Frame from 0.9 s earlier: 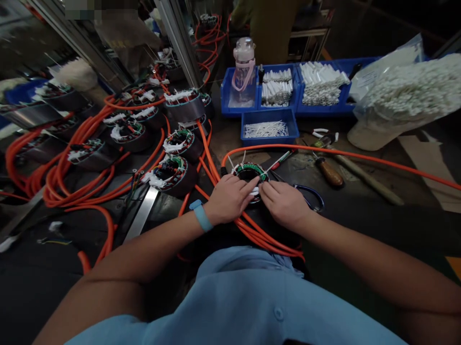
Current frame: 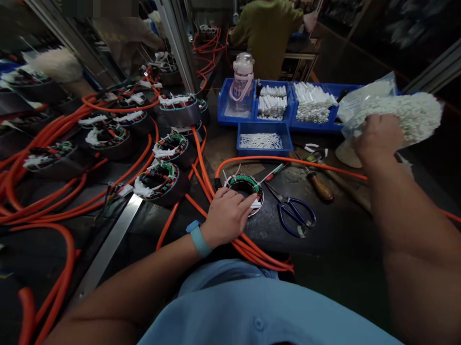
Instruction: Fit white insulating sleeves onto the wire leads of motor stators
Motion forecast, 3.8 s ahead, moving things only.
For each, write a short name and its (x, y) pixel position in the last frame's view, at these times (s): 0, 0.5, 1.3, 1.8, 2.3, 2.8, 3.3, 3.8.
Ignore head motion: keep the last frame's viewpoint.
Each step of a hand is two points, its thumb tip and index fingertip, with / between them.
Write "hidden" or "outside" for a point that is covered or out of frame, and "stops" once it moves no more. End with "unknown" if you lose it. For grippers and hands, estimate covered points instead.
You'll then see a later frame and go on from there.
white cable tie: hidden hidden (265, 236) (267, 238) (260, 211) (267, 215) (262, 208) hidden
left hand: (251, 209)/(257, 196) (252, 209)/(258, 196) (252, 210)/(258, 196) (252, 210)/(258, 196) (250, 209)/(258, 187) (253, 216)/(262, 205) (255, 216)/(261, 205) (251, 212)/(257, 198)
right hand: (362, 125)/(370, 123) (367, 122)/(366, 132) (289, 281)/(285, 285) (290, 282)/(290, 285) (257, 217)/(261, 213) (264, 227)/(271, 217) (259, 215)/(267, 211) (254, 207)/(259, 212)

